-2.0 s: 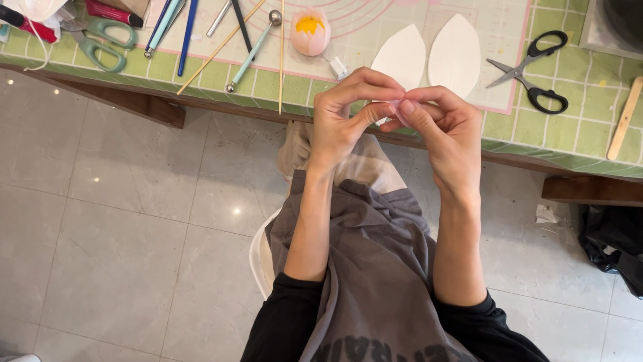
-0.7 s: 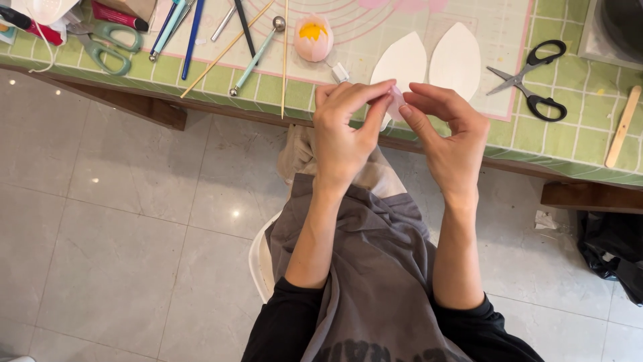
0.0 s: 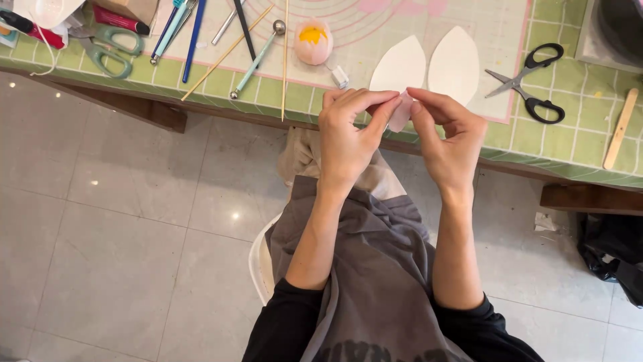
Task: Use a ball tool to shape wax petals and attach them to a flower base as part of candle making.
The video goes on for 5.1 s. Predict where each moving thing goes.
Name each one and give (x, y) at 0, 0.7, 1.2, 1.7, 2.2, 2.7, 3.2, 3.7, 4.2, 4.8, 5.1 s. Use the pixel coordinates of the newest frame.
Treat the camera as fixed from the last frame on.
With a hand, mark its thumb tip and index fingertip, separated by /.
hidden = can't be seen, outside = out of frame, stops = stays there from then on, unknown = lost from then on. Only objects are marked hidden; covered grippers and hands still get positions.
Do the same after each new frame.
pink wax petal: (400, 113) (402, 115) (404, 115) (404, 115) (398, 109) (392, 92) outside outside outside outside (316, 2)
left hand: (396, 103)/(396, 95) (399, 103)/(399, 97) (402, 103)/(403, 98) (401, 103)/(402, 97) (401, 105)/(401, 90) (392, 80)/(398, 71) outside outside outside outside outside
right hand: (414, 105)/(414, 90) (412, 105)/(412, 93) (414, 105)/(412, 96) (417, 108)/(413, 98) (398, 117)/(395, 103) (395, 103)/(386, 100) outside outside outside outside outside

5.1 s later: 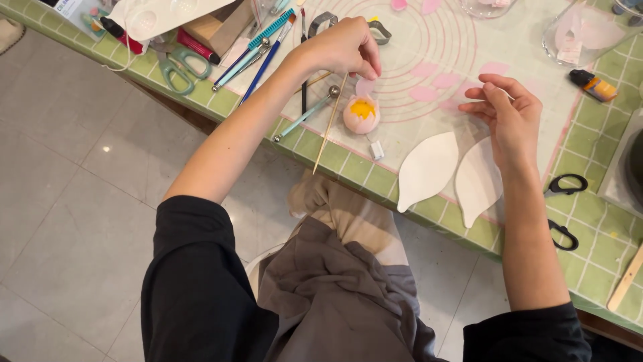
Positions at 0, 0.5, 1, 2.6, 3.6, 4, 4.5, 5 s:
pink wax petal: (365, 86) (363, 90) (362, 90) (401, 3) outside outside (401, 1) (401, 0)
left hand: (370, 76)/(377, 72) (377, 65)/(370, 82) (365, 80)/(371, 79) outside outside outside (394, 4)/outside (428, 26)/(437, 26)
right hand: (490, 85)/(481, 78) (492, 81)/(482, 74) (496, 81)/(487, 73) (523, 80)/(514, 71) (522, 77)/(512, 68) (520, 78)/(510, 69) (518, 79)/(509, 69) (527, 73)/(517, 63)

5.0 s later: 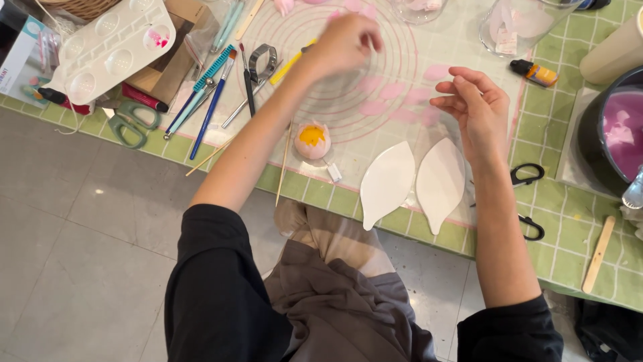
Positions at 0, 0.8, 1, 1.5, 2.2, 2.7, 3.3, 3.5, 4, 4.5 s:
pink wax petal: (371, 83) (371, 83) (371, 83) (377, 82) (403, 139) (451, 215) (447, 213) (447, 213) (448, 216) hidden
white leaf-shaped veiner mold half: (387, 183) (387, 183) (387, 183) (387, 183) (387, 183) (387, 183) (387, 183) (387, 183) (397, 180) (459, 176)
left hand: (365, 46)/(373, 45) (365, 78)/(382, 68) (370, 79)/(382, 77) (377, 81)/(380, 72) (405, 115)/(407, 105) (452, 195)/(452, 193) (444, 192)/(445, 187) (444, 185)/(444, 181) (389, 167)/(382, 159) (443, 153)/(446, 134)
right hand: (461, 81)/(451, 72) (462, 80)/(453, 72) (463, 81)/(453, 72) (464, 80)/(454, 71) (529, 104)/(522, 92) (474, 238)/(478, 227) (438, 247)/(445, 229) (437, 246)/(443, 229) (449, 244)/(455, 228) (480, 198)/(487, 178)

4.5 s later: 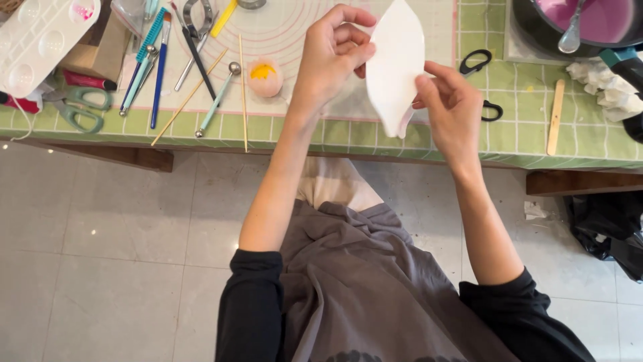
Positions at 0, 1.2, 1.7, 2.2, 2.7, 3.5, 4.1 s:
white leaf-shaped veiner mold half: (395, 66) (403, 88) (398, 82) (397, 81) (401, 78) (398, 74) (402, 76)
white leaf-shaped veiner mold half: (407, 119) hidden (400, 87) (398, 86) (403, 84) stops
left hand: (375, 48)/(372, 28) (392, 83)/(392, 75) (400, 142)/(396, 133) (405, 127)/(401, 119) (395, 117)/(408, 104) (394, 109)/(407, 98) (418, 133)/(410, 100)
right hand: (418, 81)/(422, 63) (417, 91)/(422, 88) (422, 121)/(417, 110) (413, 133)/(410, 110) (416, 115)/(417, 103) (413, 114)/(415, 98) (419, 113)/(420, 98)

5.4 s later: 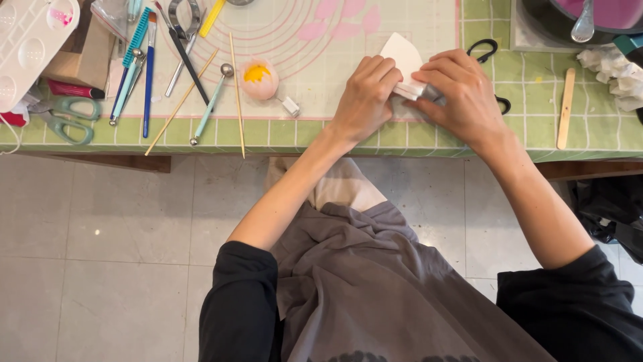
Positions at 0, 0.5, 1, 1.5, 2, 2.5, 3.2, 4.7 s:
pink wax petal: hidden hidden (403, 90) (403, 91) hidden hidden hidden (394, 78)
white leaf-shaped veiner mold half: (404, 65) (405, 66) (406, 66) (406, 67) (405, 63) (405, 66) (407, 71) (331, 101)
white leaf-shaped veiner mold half: (405, 72) (405, 73) (405, 73) (405, 75) (406, 70) (406, 72) (404, 81) (398, 57)
left hand: (386, 89)/(395, 85) (398, 93)/(398, 81) (398, 94)/(401, 71) (398, 93)/(396, 83) (398, 87)/(403, 82) (408, 104)/(404, 86) (395, 94)/(395, 89) (394, 82)/(395, 82)
right hand: (417, 104)/(421, 75) (425, 90)/(418, 75) (429, 89)/(420, 75) (424, 91)/(425, 69) (428, 83)/(422, 73) (418, 95)/(417, 78) (420, 112)/(413, 110) (426, 122)/(424, 118)

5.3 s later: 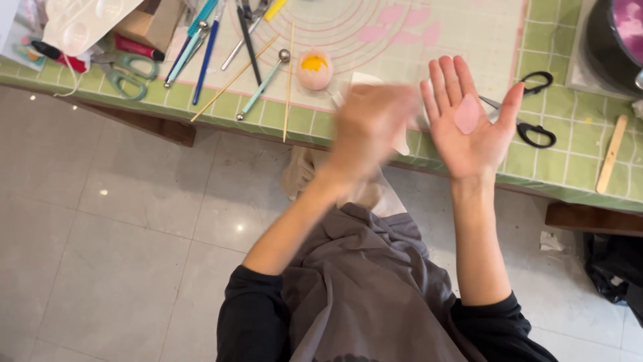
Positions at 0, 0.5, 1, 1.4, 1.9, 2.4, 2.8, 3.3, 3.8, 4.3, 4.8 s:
pink wax petal: (467, 114) (463, 116) (472, 119) (468, 128) (476, 123) (475, 129) (473, 126) (465, 131) (460, 129) (467, 129) (470, 126)
mint-handled metal ball tool: (262, 86) (262, 57) (437, 130) (440, 124) (446, 132) (445, 120) (439, 127) (430, 124) (432, 118) (433, 129) (442, 133)
left hand: (411, 109)/(410, 100) (266, 71)/(258, 71) (437, 136)/(420, 132) (440, 129)/(416, 133) (443, 139)/(433, 133) (443, 119)/(433, 121) (437, 133)/(422, 134) (430, 125)/(416, 126) (428, 120)/(412, 123) (432, 135)/(421, 132) (443, 138)/(429, 140)
right hand: (529, 88)/(455, 56) (520, 84)/(455, 55) (527, 88)/(459, 61) (520, 90)/(463, 83) (535, 94)/(458, 76) (538, 94)/(461, 79) (532, 94)/(470, 76) (509, 87)/(450, 82) (481, 91)/(450, 102) (502, 93)/(460, 92) (505, 90)/(458, 81)

